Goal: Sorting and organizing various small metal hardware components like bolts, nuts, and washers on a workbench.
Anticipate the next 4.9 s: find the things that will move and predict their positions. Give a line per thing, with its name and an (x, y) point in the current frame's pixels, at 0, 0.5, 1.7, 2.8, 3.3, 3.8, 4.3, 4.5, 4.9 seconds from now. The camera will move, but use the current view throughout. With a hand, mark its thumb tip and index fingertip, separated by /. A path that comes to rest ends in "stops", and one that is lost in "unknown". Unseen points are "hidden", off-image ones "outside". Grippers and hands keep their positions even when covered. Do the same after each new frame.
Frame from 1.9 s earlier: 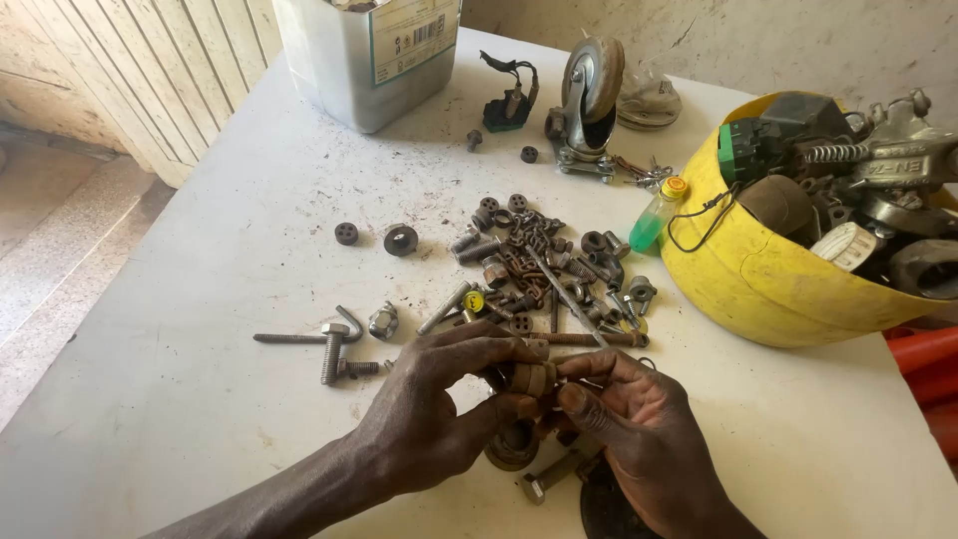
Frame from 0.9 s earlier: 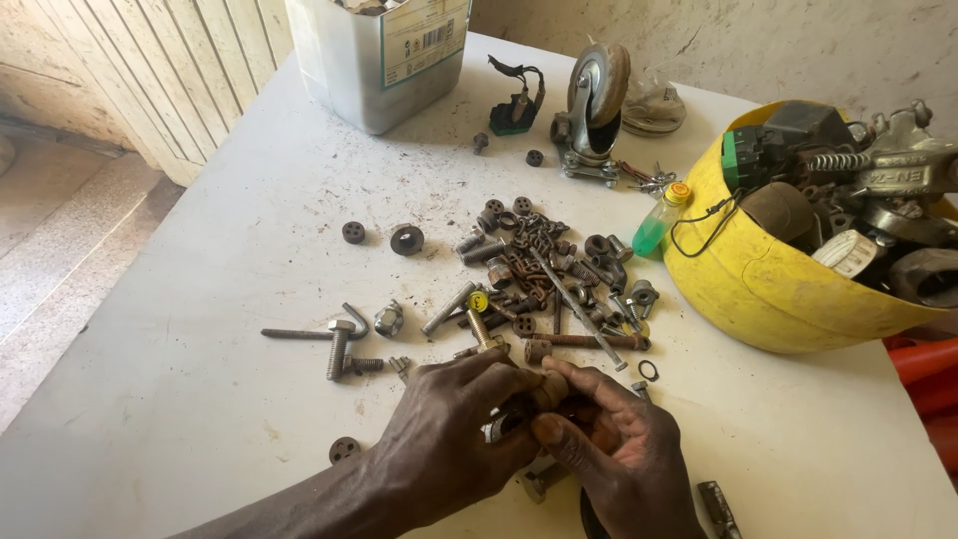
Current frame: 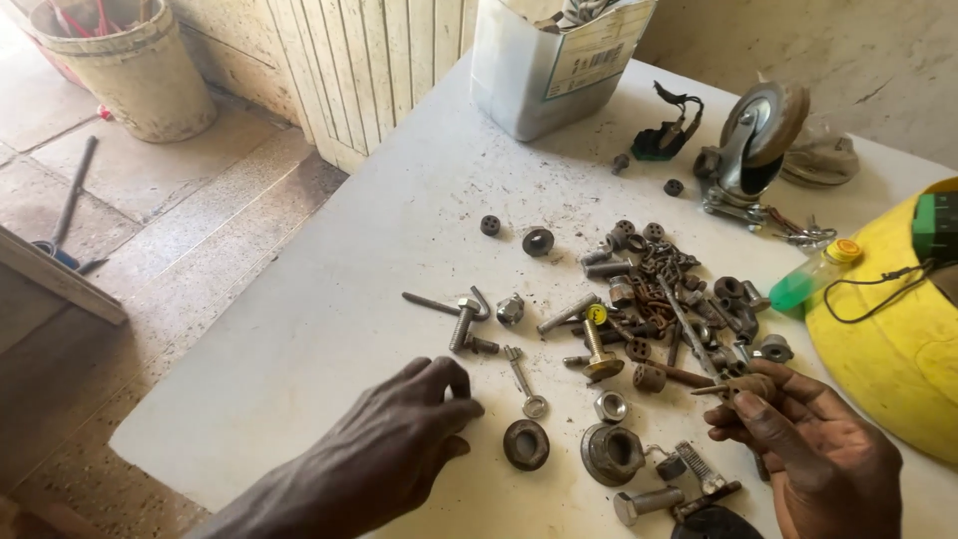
bolt with stacked brown spacers: (747, 389) (773, 394) (784, 405) (713, 409) (702, 406) (695, 402) (722, 384) (729, 386) (732, 383)
brown perforated round spacer: (589, 381) (658, 361) (690, 382) (681, 383) (669, 383) (666, 379) (704, 368) (717, 364) (727, 361)
brown perforated round spacer: (489, 225) (489, 225) (489, 225) (489, 225) (489, 225) (489, 225) (518, 227) (531, 228) (562, 230)
left hand: (470, 443)/(480, 423) (641, 362)/(665, 354) (686, 380)/(696, 373) (705, 406)/(707, 379) (700, 421)/(719, 380) (701, 418)/(709, 354) (511, 218)/(519, 194) (490, 222)/(506, 230) (565, 235)/(578, 226)
right hand: (745, 396)/(757, 371) (749, 406)/(788, 366) (760, 415)/(821, 387) (725, 418)/(707, 396) (719, 412)/(696, 381) (701, 427)/(691, 378) (752, 398)/(716, 376) (762, 392)/(710, 376) (762, 393)/(713, 372)

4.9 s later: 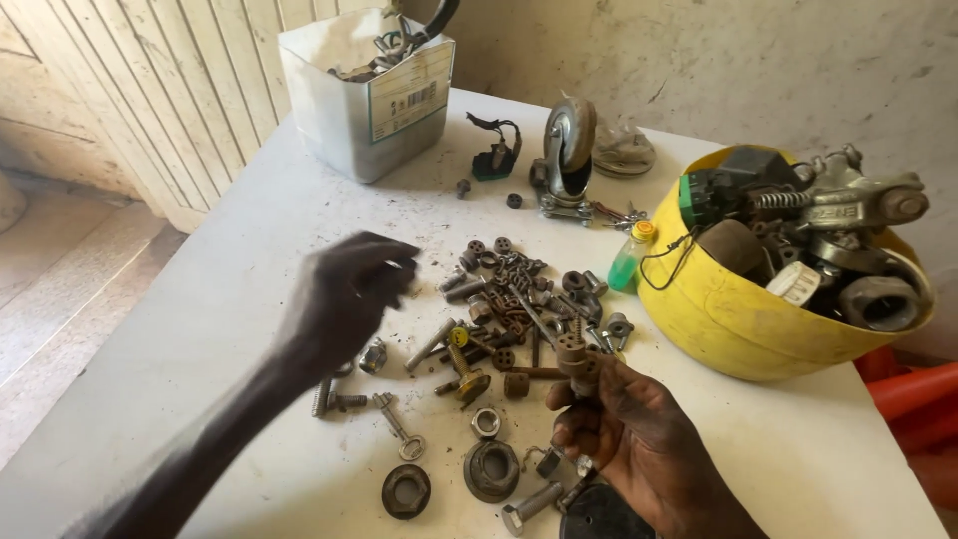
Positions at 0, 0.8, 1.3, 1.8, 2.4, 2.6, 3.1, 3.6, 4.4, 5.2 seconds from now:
bolt with stacked brown spacers: (581, 368) (574, 373) (575, 380) (563, 389) (549, 402) (553, 403) (550, 406) (544, 391) (556, 404) (550, 404)
brown perforated round spacer: (570, 350) (560, 361) (556, 370) hidden hidden hidden hidden hidden hidden hidden
brown perforated round spacer: (401, 266) (541, 336) (548, 364) (519, 376) (503, 386) (505, 392) (503, 395) (496, 382) hidden hidden
left hand: (405, 270)/(416, 259) (534, 352)/(553, 320) (543, 382)/(562, 343) (548, 417)/(556, 358) (550, 417)/(563, 384) (562, 423)/(565, 397) (560, 428)/(572, 410) (551, 412)/(550, 380) (529, 437)/(559, 382) (541, 441)/(545, 388)
right hand: (603, 371)/(566, 362) (605, 384)/(580, 373) (595, 399)/(587, 374) (569, 415)/(573, 375) (552, 437)/(560, 398) (559, 428)/(570, 405) (556, 425)/(570, 401) (562, 417)/(553, 374) (529, 440)/(560, 368) (516, 452)/(550, 371)

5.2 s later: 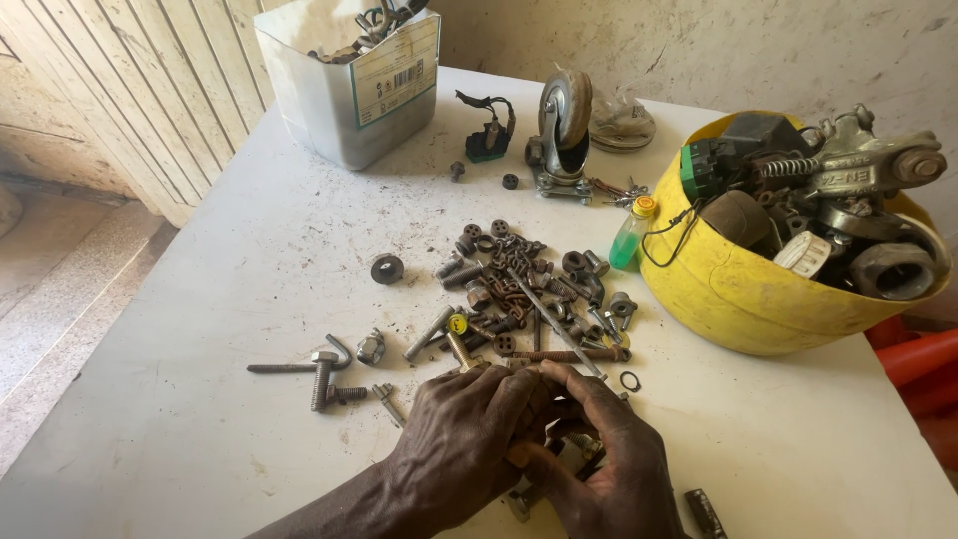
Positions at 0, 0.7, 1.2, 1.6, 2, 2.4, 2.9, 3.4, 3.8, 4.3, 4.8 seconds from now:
bolt with stacked brown spacers: (545, 395) (550, 398) (538, 405) (532, 420) (536, 400) (531, 404) (533, 416) (560, 395) (557, 404) (560, 424) (590, 376)
brown perforated round spacer: hidden hidden hidden (499, 426) (508, 401) (518, 397) (531, 392) (544, 387) (544, 392) (545, 402) (582, 351)
left hand: (538, 432)/(539, 379) (549, 422)/(554, 371) (543, 406)/(551, 381) (563, 441)/(559, 390) (550, 424)/(557, 373) (548, 419)/(560, 374) (549, 428)/(562, 397) (549, 420)/(554, 363) (540, 409)/(560, 364) (543, 420)/(561, 382) (432, 280)/(435, 258)
right hand: (511, 446)/(545, 360) (515, 438)/(535, 372) (538, 426)/(535, 375) (551, 419)/(534, 404) (566, 398)/(554, 377) (560, 412)/(533, 377) (556, 423)/(530, 395) (570, 398)/(550, 380) (568, 409)/(544, 389) (565, 413)/(528, 402) (598, 372)/(566, 363)

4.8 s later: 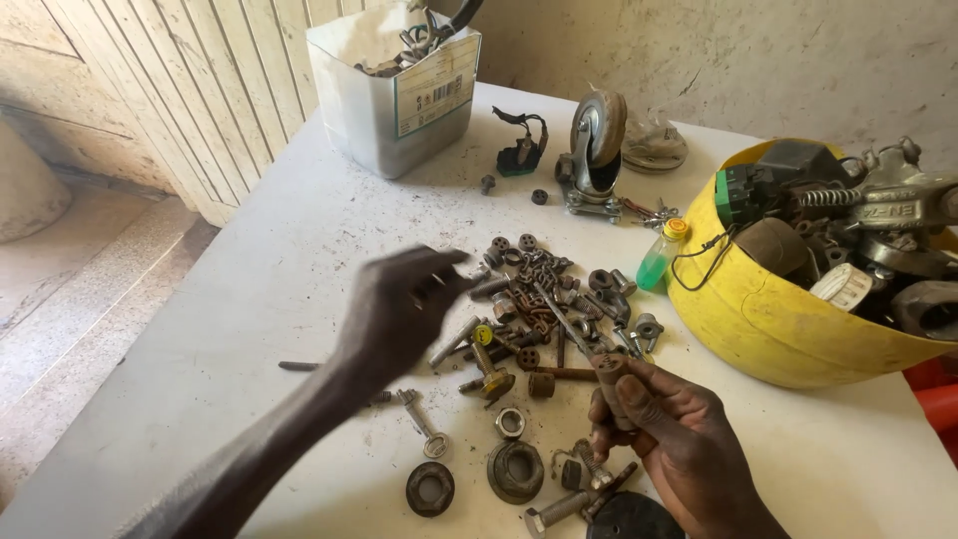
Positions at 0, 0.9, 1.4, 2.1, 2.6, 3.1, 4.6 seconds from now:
bolt with stacked brown spacers: (615, 389) (672, 337) (664, 357) (620, 397) (621, 401) (601, 407) (583, 381)
brown perforated round spacer: (608, 364) (663, 320) (648, 340) (603, 382) hidden hidden hidden
small dark round spacer: (539, 196) (570, 271) (588, 312) (575, 367) (587, 381) (584, 387) (555, 358)
left hand: (463, 284)/(468, 264) (543, 196)/(544, 212) (565, 303)/(589, 308) (561, 358)/(583, 341) (587, 376)/(601, 364) (597, 375)/(589, 390) (572, 372)/(573, 339)
right hand: (624, 385)/(591, 375) (667, 335)/(664, 310) (646, 360)/(649, 327) (604, 404)/(606, 366) (602, 413)/(603, 365) (585, 419)/(600, 375) (611, 406)/(592, 381)

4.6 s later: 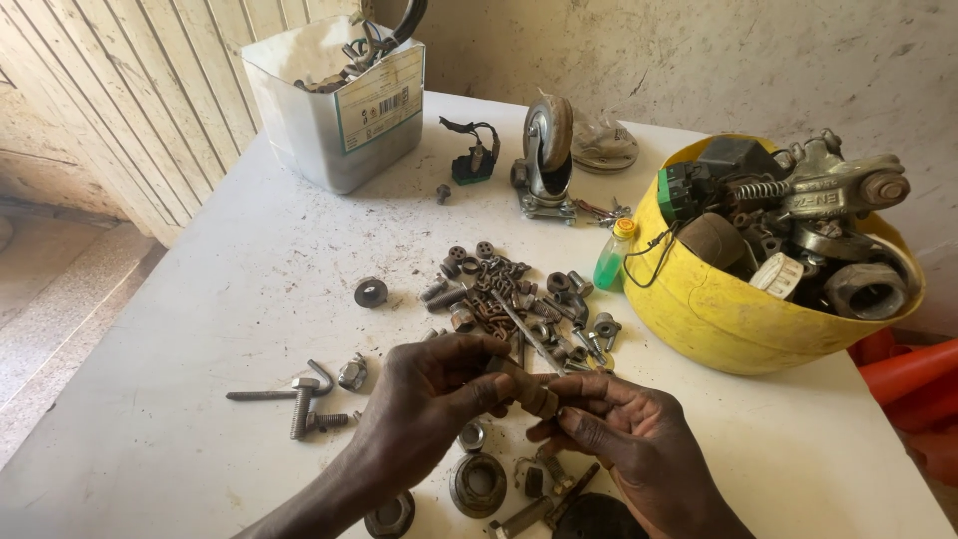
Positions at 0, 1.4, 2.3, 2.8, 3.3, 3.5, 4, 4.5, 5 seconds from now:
bolt with stacked brown spacers: (530, 392) (526, 398) (477, 380) (260, 351) (208, 299) (213, 293) (206, 301) (224, 320) (235, 262)
small dark round spacer: (498, 371) (488, 395) hidden hidden hidden hidden hidden hidden hidden
left hand: (514, 385)/(516, 351) (538, 415)/(533, 379) (505, 405)/(492, 348) (298, 370)/(295, 326) (225, 313)/(218, 266) (236, 307)/(220, 258) (231, 301)/(220, 302) (248, 323)/(239, 303) (251, 253)/(242, 232)
right hand: (559, 415)/(543, 390) (558, 421)/(556, 384) (499, 426)/(503, 386) (304, 412)/(303, 333) (531, 367)/(515, 342) (622, 365)/(612, 348) (619, 366)/(615, 357) (621, 372)/(619, 360) (622, 378)/(617, 359)

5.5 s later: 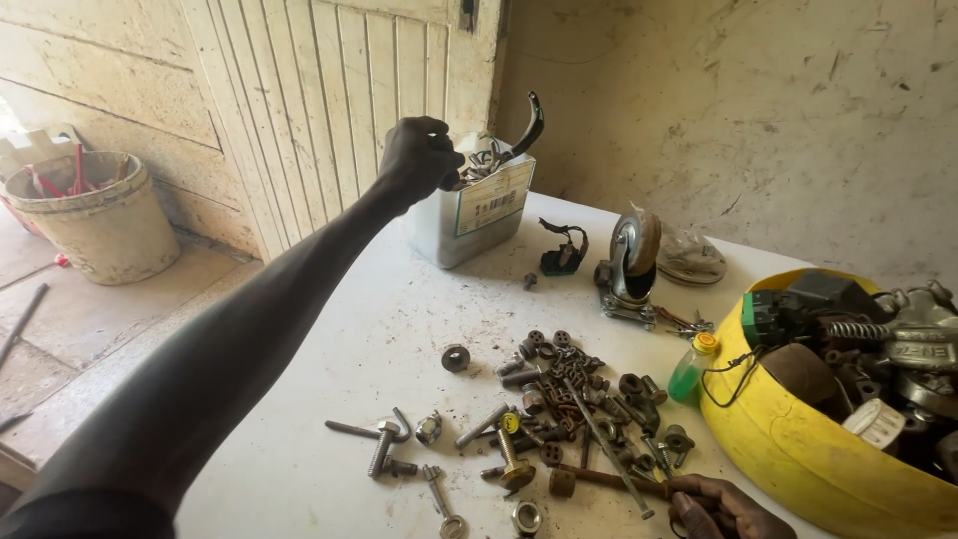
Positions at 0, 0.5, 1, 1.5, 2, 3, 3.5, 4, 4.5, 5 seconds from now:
bolt with stacked brown spacers: (446, 162) (466, 170) (456, 176) (445, 183) stops
long thin steel bolt: (606, 448) (606, 448) (606, 448) (606, 448) (564, 435) (468, 413) stops
brown perforated round spacer: (561, 338) (561, 338) (561, 338) (561, 338) (561, 338) (502, 314) (507, 314) (512, 313) (512, 313) hidden
short thick steel bolt: (521, 377) (521, 377) (521, 377) (521, 377) (521, 377) hidden hidden (457, 341) (440, 331) (437, 320)
rusty chain: (566, 380) (566, 380) (566, 380) (566, 380) (566, 380) (566, 380) (566, 380) (566, 380) (485, 370) (487, 353)
left hand: (464, 161)/(452, 135) (486, 170)/(476, 172) (464, 180)/(470, 190) (463, 381)/(469, 364) (453, 377)/(458, 348) (451, 367)/(444, 364) (436, 347)/(437, 337) (449, 361)/(448, 360) (414, 331)/(408, 358) (426, 341)/(432, 330)
right hand: (678, 500)/(670, 484) (674, 500)/(665, 486) (674, 502)/(663, 490) (679, 494)/(675, 486) (564, 436)/(580, 399) (510, 332)/(500, 320) (491, 299)/(482, 303) (535, 365)/(548, 378) (497, 381)/(498, 371) (517, 299)/(514, 286)

